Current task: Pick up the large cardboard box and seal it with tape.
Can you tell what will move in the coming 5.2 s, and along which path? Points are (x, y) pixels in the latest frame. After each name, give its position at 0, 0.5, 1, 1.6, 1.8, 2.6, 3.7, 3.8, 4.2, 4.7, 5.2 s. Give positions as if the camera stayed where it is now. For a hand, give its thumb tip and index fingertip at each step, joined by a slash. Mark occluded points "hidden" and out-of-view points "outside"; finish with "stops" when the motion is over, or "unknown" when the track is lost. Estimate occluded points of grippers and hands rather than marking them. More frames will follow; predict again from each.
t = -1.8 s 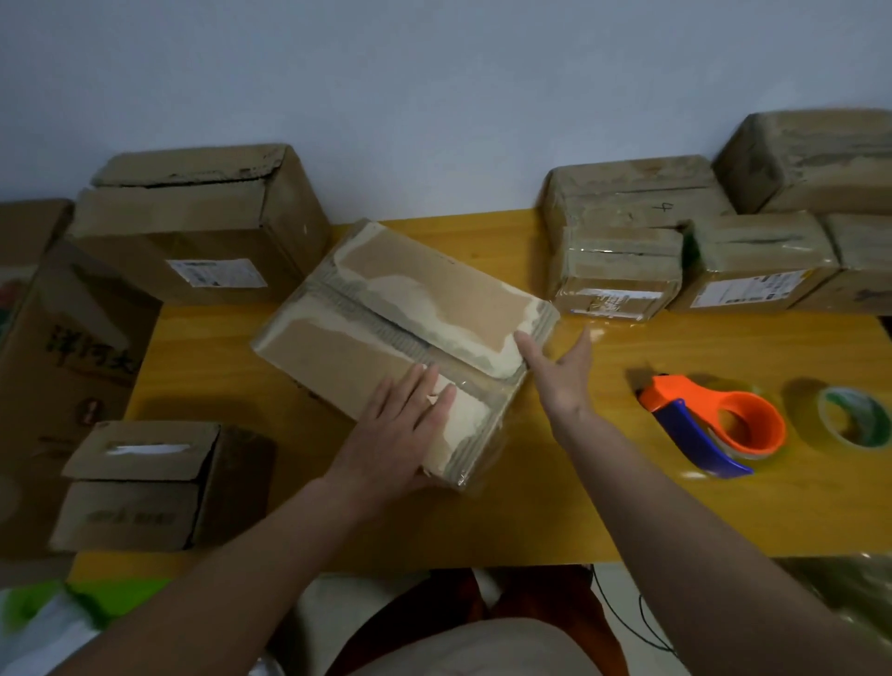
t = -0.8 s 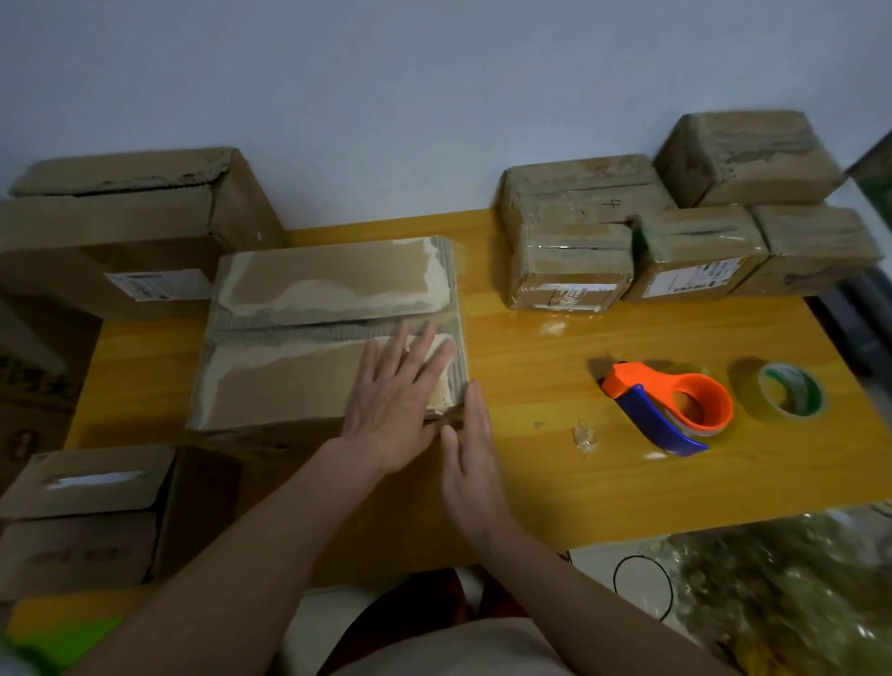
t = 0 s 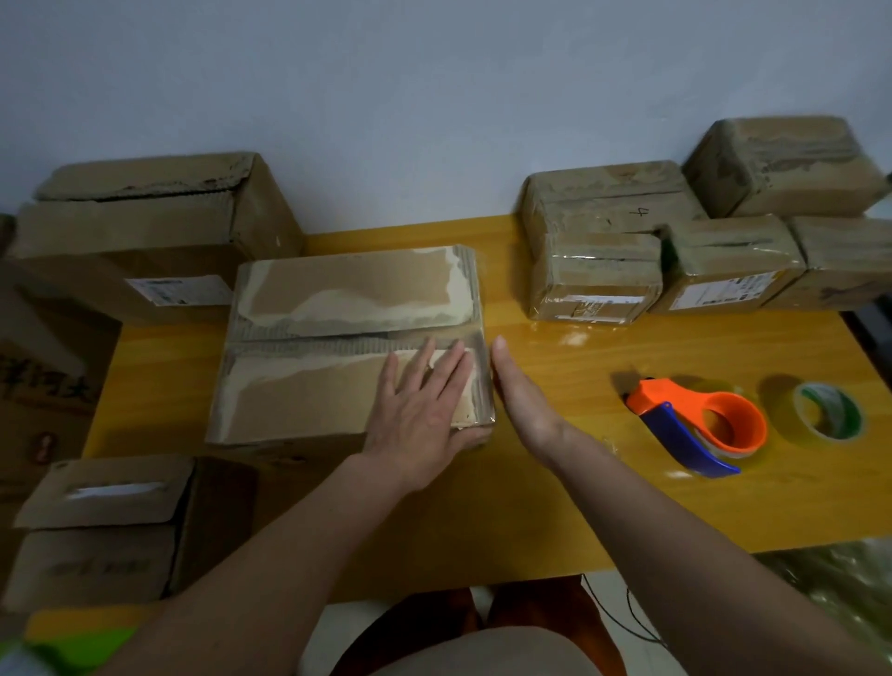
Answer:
large cardboard box with torn pale patches: (351, 351) (351, 351) (350, 350) (353, 352) (357, 354) (365, 353) (428, 369) (434, 380) (412, 371) (440, 376) (446, 374)
orange and blue tape dispenser: (700, 424) (700, 424) (700, 424) (700, 424) (700, 424) (700, 424) (700, 424) (700, 424) (700, 424) (719, 407) (713, 393)
left hand: (491, 426)/(469, 346) (493, 429)/(470, 349) (480, 434)/(471, 349) (474, 437)/(466, 357) (474, 440)/(466, 357) (499, 402)/(466, 328) (396, 408)/(332, 357) (412, 434)/(345, 375) (487, 507)/(512, 404) (603, 432)/(573, 334) (634, 425)/(584, 330)
right hand: (491, 334)/(467, 338) (484, 286)/(483, 279) (461, 270)/(463, 265) (444, 251)/(437, 247) (456, 246)/(445, 247) (499, 380)/(499, 357) (469, 317)/(478, 296) (499, 322)/(517, 299) (546, 331)/(555, 300) (649, 407)/(698, 396) (690, 415)/(694, 412)

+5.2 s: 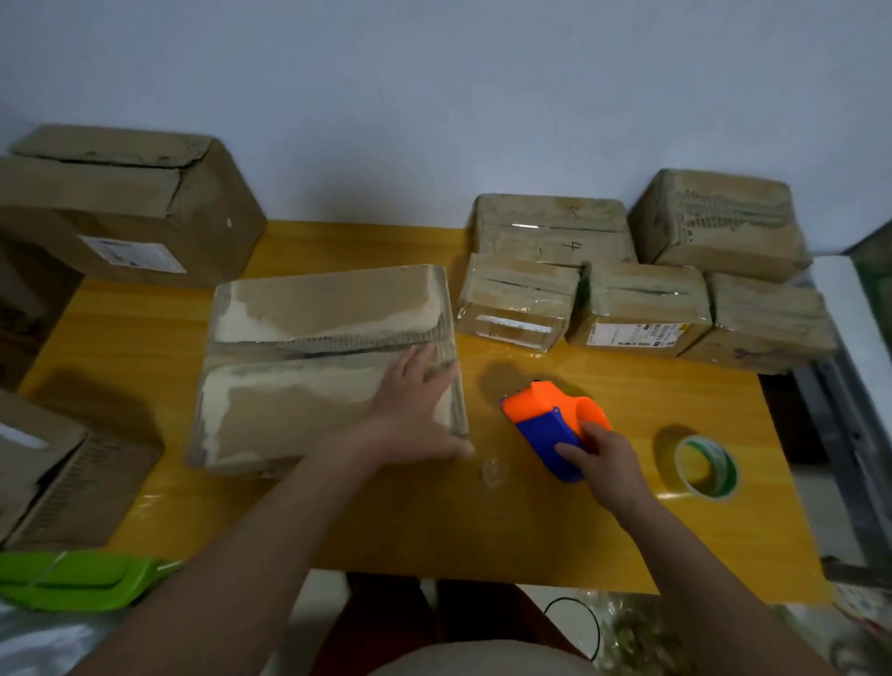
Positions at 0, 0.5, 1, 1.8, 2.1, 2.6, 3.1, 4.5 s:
orange and blue tape dispenser: (556, 426) (535, 421) (525, 406) (480, 373) (487, 388) (460, 311) (452, 294) (456, 383)
left hand: (476, 443)/(457, 348) (486, 336)/(503, 337) (489, 315)/(501, 332) (457, 287)/(457, 294) (440, 258)/(438, 259) (443, 250)/(445, 252) (443, 256)/(446, 258) (443, 261)/(430, 279)
right hand: (558, 446)/(565, 444) (551, 441)/(537, 413) (544, 422)/(527, 406) (484, 373)/(484, 368) (478, 389)/(488, 388) (453, 309)/(471, 344) (449, 302)/(474, 334) (463, 377)/(477, 418)

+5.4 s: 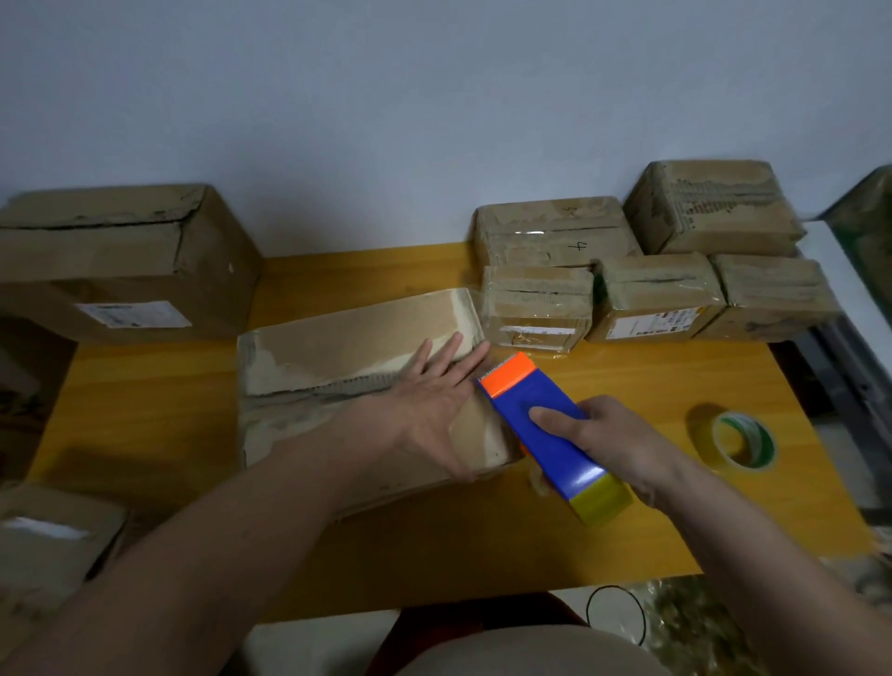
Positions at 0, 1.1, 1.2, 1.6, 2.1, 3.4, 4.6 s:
orange and blue tape dispenser: (551, 433) (566, 507) (583, 556) (578, 555) (561, 530) (621, 438) (621, 438)
left hand: (473, 478)/(495, 355) (506, 453)/(499, 361) (507, 448)/(500, 357) (496, 442)/(517, 375) (504, 441)/(514, 374) (517, 432)/(467, 346) (505, 439)/(467, 355)
right hand: (520, 406)/(542, 443) (559, 501)/(556, 527) (571, 536)/(570, 567) (575, 543)/(572, 564) (545, 497)/(575, 531) (519, 463)/(521, 422) (491, 412)/(480, 401)

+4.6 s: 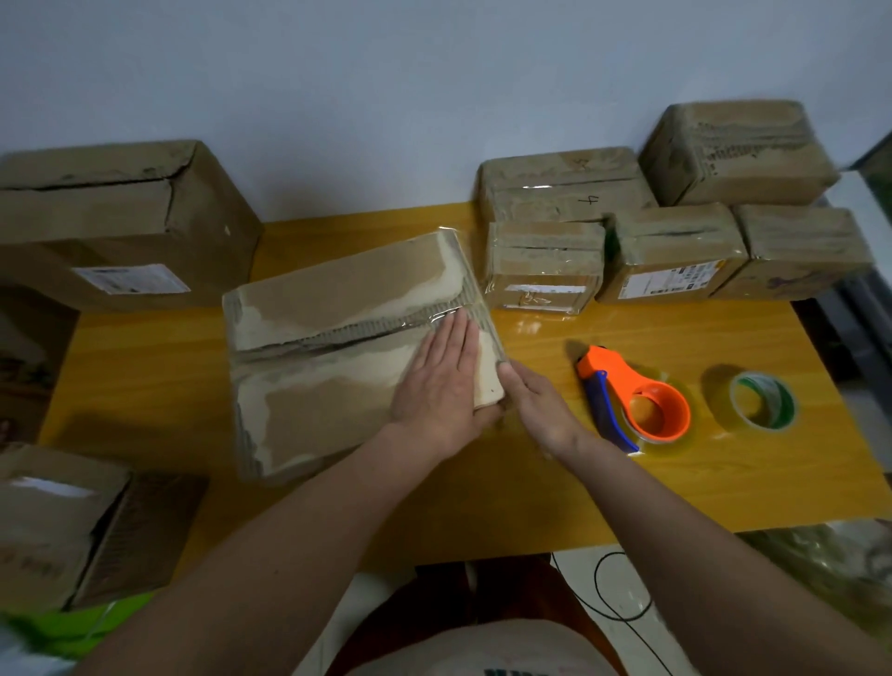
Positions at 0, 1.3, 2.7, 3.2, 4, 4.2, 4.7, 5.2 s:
large cardboard box with torn pale patches: (362, 355) (350, 375) (350, 375) (349, 375) (347, 375) (343, 380) (350, 380) (343, 301)
left hand: (510, 397)/(471, 310) (469, 377)/(452, 317) (472, 374)/(452, 317) (464, 369)/(451, 317) (462, 368)/(452, 317) (380, 359)/(358, 304) (203, 428)/(208, 407) (300, 386)/(288, 338)
right hand: (496, 369)/(484, 361) (457, 324)/(476, 313) (455, 264)/(444, 283) (468, 327)/(475, 318) (477, 427)/(483, 395) (444, 421)/(460, 371) (408, 408)/(417, 373) (410, 363)/(410, 306)

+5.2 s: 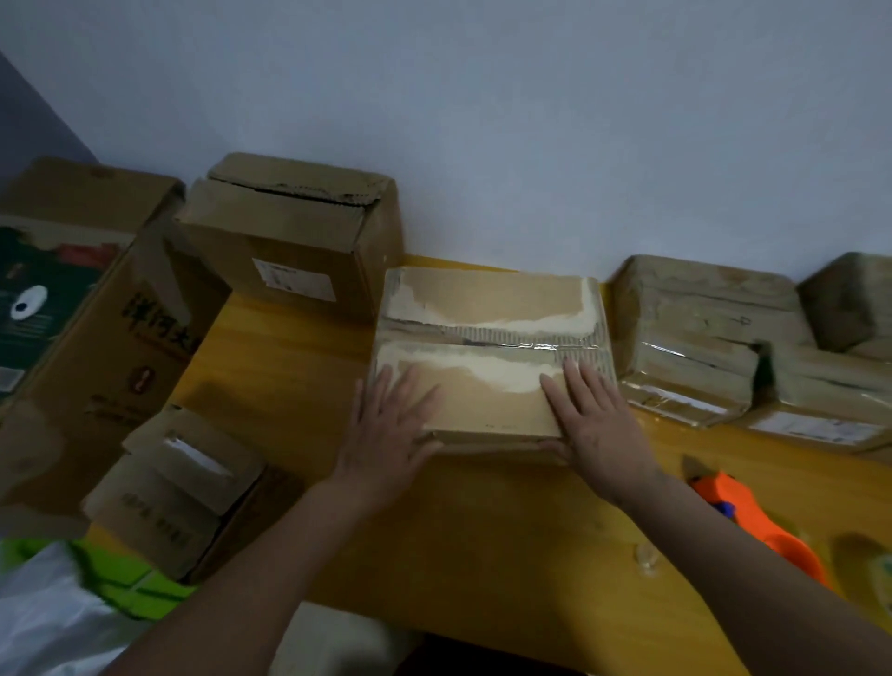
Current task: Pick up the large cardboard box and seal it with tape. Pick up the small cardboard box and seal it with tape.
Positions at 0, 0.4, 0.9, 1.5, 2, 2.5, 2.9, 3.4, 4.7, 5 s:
large cardboard box with torn pale patches: (491, 360) (518, 284) (519, 288) (513, 297) stops
orange and blue tape dispenser: (760, 527) (760, 527) (760, 527) (760, 527) (760, 527) (760, 527) (760, 527) (755, 537) (697, 546) (694, 531)
small cardboard box with white label strip: (188, 495) (188, 495) (188, 495) (199, 487) (264, 496) (493, 506) (569, 501) (570, 493) (546, 469) (546, 469)
left hand: (442, 434)/(437, 383) (461, 338)/(469, 289) (446, 361)/(447, 361) (188, 452)/(154, 414) (224, 502)/(174, 443) (476, 558)/(427, 452) (563, 559)/(528, 458) (629, 568)/(632, 497) (632, 459)/(632, 460) (590, 442)/(600, 455)
right hand: (542, 439)/(553, 382) (560, 339)/(552, 289) (563, 348)/(556, 307) (307, 484)/(323, 440) (269, 496)/(317, 446) (541, 517)/(562, 462) (620, 517)/(625, 467) (712, 557)/(777, 549) (749, 585)/(705, 554) (708, 533)/(688, 534)

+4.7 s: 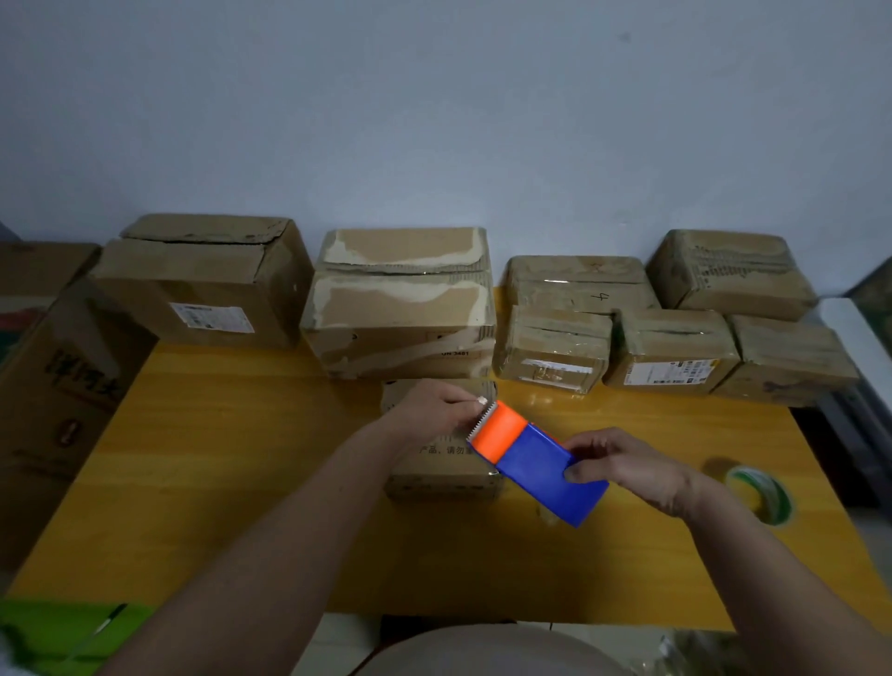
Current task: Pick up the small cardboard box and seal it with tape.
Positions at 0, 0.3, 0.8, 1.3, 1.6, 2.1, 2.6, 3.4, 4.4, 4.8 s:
orange and blue tape dispenser: (538, 463) (528, 448) (507, 424) (473, 418) (471, 417) (482, 415) (563, 416) (558, 426) (587, 432) (578, 436)
left hand: (483, 404)/(488, 407) (455, 399)/(465, 409) (377, 398)/(384, 412) (362, 412)/(371, 420) (375, 414)/(381, 422) (438, 482)/(404, 398) (429, 475)/(401, 400) (494, 428)/(457, 373) (395, 399)/(386, 406) (458, 488)/(426, 392)
right hand: (560, 475)/(545, 468) (521, 438)/(520, 450) (479, 413)/(500, 417) (427, 408)/(466, 390) (422, 407)/(461, 387) (428, 391)/(459, 384) (537, 406)/(556, 403) (542, 406)/(559, 402) (575, 414)/(580, 429) (569, 420)/(574, 430)

